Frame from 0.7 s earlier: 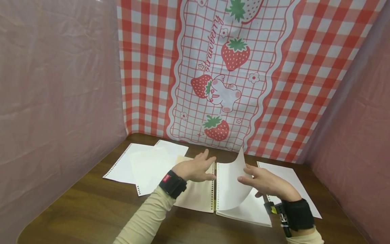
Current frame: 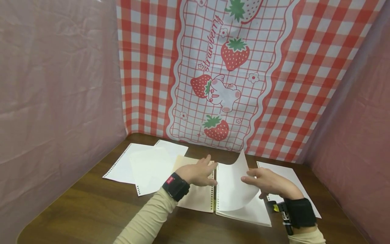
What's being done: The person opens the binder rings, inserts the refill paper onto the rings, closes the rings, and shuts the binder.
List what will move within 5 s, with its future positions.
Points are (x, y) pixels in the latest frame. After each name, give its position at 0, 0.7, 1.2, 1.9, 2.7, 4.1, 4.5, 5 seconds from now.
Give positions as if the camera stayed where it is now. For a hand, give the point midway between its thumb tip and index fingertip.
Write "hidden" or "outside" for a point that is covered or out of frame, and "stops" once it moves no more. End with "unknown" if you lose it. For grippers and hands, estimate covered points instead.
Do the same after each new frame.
white refill sheet with a full row of holes: (235, 185) (237, 187) (237, 188) (240, 191) stops
left hand: (221, 172) (226, 186) (229, 196) (228, 203) (223, 204) (223, 205) (231, 208) (232, 209)
right hand: (246, 176) (246, 182) (248, 184) (251, 188) (256, 193) (253, 189) (236, 189) (232, 197)

